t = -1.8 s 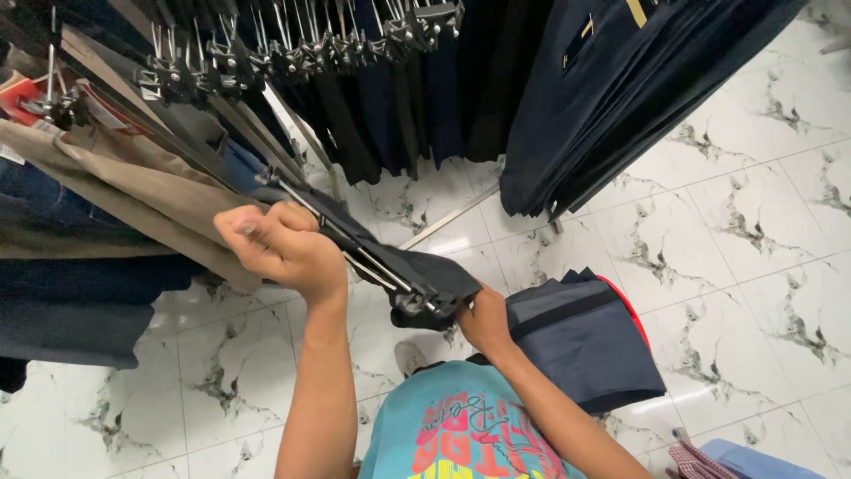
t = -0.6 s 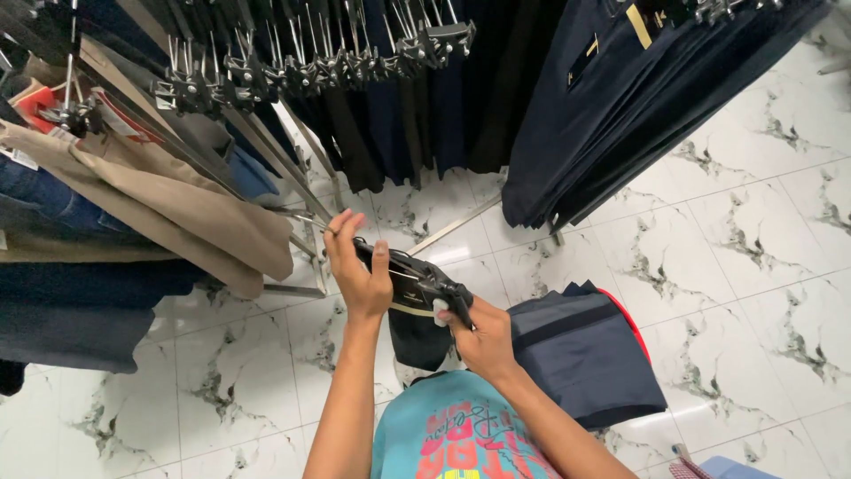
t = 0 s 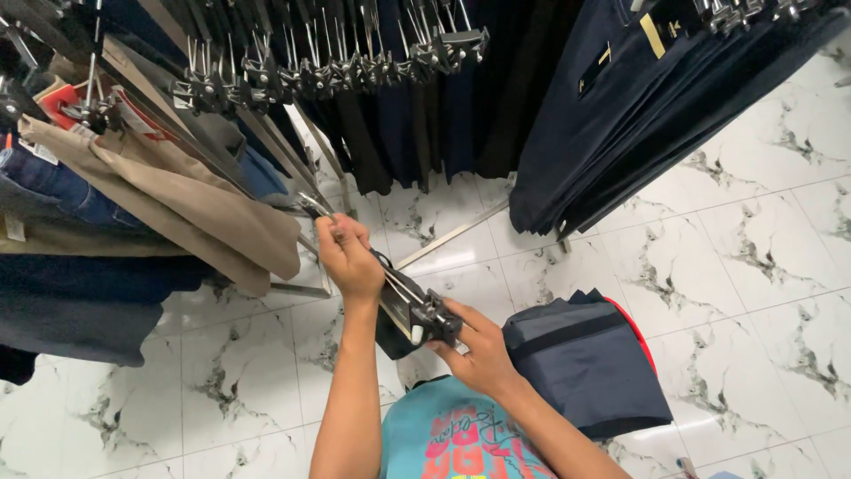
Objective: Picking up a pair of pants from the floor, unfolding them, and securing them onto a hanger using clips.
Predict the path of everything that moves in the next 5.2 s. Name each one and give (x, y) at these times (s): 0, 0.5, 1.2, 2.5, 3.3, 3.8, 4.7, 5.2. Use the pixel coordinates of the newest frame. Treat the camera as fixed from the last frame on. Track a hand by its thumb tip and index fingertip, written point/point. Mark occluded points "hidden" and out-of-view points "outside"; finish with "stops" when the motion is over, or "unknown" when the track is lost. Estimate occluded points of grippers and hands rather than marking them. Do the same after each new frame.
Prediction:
black pants on a clip hanger: (406, 309) (382, 286) (376, 294) (396, 281) (385, 296) (469, 278) (508, 246) (477, 251)
left hand: (331, 224)/(352, 239) (257, 248)/(296, 241) (234, 268)/(268, 255) (253, 285)/(279, 271) (471, 251)/(465, 264) (394, 275)/(401, 274) (478, 308)/(464, 304) (448, 304)/(435, 318)
right hand: (428, 341)/(430, 322) (447, 326)/(439, 293) (444, 323)/(467, 320) (460, 312)/(448, 280) (468, 307)/(469, 277) (544, 240)/(542, 241) (609, 189)/(595, 197) (577, 200)/(572, 209)

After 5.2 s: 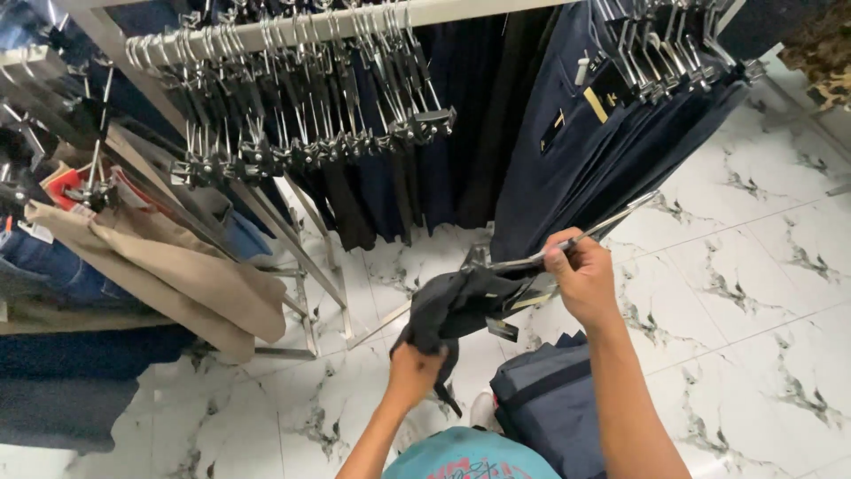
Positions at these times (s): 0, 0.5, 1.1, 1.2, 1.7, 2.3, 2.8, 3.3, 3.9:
black pants on a clip hanger: (463, 299) (466, 314) (463, 322) (466, 308) (461, 325) (462, 317) (462, 321) (456, 322) (464, 321)
left hand: (438, 354)/(426, 369) (443, 345)/(434, 347) (430, 343)/(431, 343) (458, 366)/(451, 377) (420, 347)/(412, 325) (421, 349)/(367, 327) (465, 374)/(456, 370) (440, 341)/(432, 331) (433, 357)/(425, 345)

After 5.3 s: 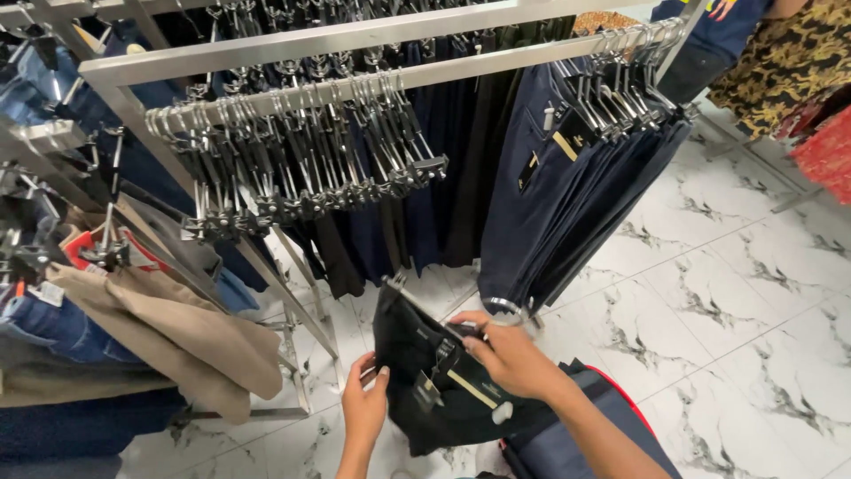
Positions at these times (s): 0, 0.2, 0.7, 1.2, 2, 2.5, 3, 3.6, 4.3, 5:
black pants on a clip hanger: (432, 375) (438, 356) (430, 343) (388, 364) (448, 319) (451, 322) (413, 296) (390, 332) (360, 337) (360, 344)
left hand: (382, 369)/(375, 356) (379, 392)/(379, 385) (348, 424)/(352, 421) (390, 415)/(376, 383) (424, 372)/(414, 352) (437, 349)/(434, 336) (444, 308)/(418, 312) (370, 316)/(376, 302) (319, 335)/(314, 312) (305, 337)/(311, 325)
right hand: (471, 338)/(468, 334) (473, 313)/(463, 294) (477, 294)/(469, 274) (439, 339)/(426, 318) (500, 280)/(488, 263) (485, 298)/(472, 285) (440, 323)/(419, 295) (451, 328)/(446, 317) (449, 325)/(444, 317) (456, 316)/(453, 307)

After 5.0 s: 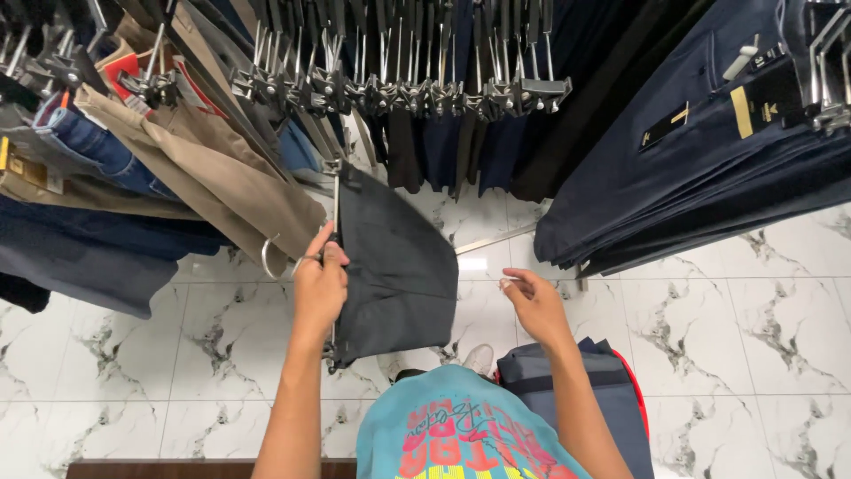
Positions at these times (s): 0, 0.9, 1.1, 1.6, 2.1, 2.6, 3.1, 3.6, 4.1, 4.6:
black pants on a clip hanger: (390, 273) (456, 245) (441, 247) (442, 234) (444, 235) (499, 269) (528, 275) (503, 299) (483, 271) (478, 253)
left hand: (335, 247)/(346, 234) (440, 244)/(451, 230) (408, 242)/(415, 222) (477, 275)/(485, 225) (502, 272)/(477, 226) (423, 232)/(421, 206) (469, 242)/(478, 232) (479, 259)/(483, 249) (464, 244)/(486, 251) (479, 252)/(487, 249)
right hand: (501, 280)/(502, 266) (450, 269)/(452, 238) (439, 293)/(440, 264) (456, 280)/(451, 267) (491, 280)/(491, 236) (534, 262)/(528, 240) (585, 270)/(570, 246) (551, 284)/(537, 256) (504, 292)/(488, 269) (494, 290)/(480, 260)

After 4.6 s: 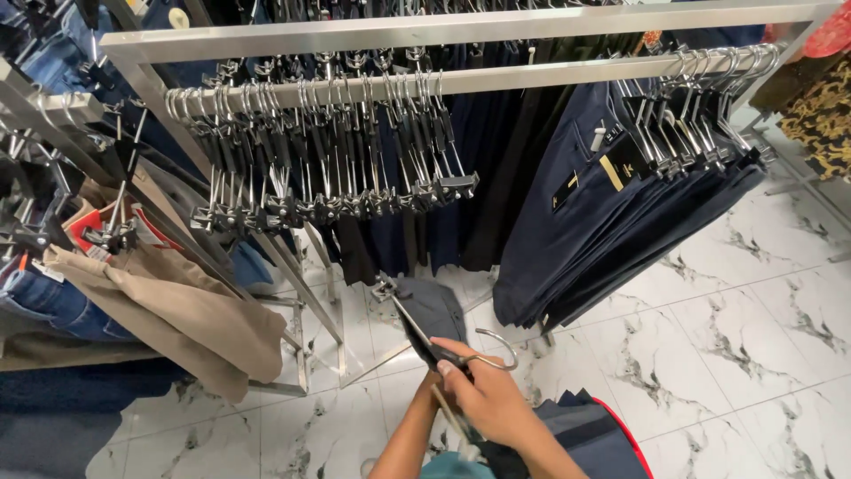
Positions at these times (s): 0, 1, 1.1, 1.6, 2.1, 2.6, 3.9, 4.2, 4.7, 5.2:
black pants on a clip hanger: (436, 333) (468, 335) (475, 330) (483, 343) (427, 367) (439, 349) (564, 216) (573, 190) (589, 156) (636, 140)
left hand: (440, 332)/(446, 327) (406, 370)/(408, 358) (408, 374)/(412, 361) (396, 373)/(400, 365) (408, 338)/(398, 318) (437, 320)/(425, 296) (537, 263)/(550, 252) (534, 255)/(543, 246) (590, 187)/(589, 183) (626, 156)/(619, 147)
right hand: (454, 363)/(437, 339) (488, 325)/(477, 302) (499, 319)/(491, 299) (517, 313)/(511, 295) (451, 363)/(438, 333) (503, 352)/(498, 329) (581, 252)/(587, 241) (602, 193)/(606, 185) (609, 156)/(609, 148) (677, 95)/(687, 72)

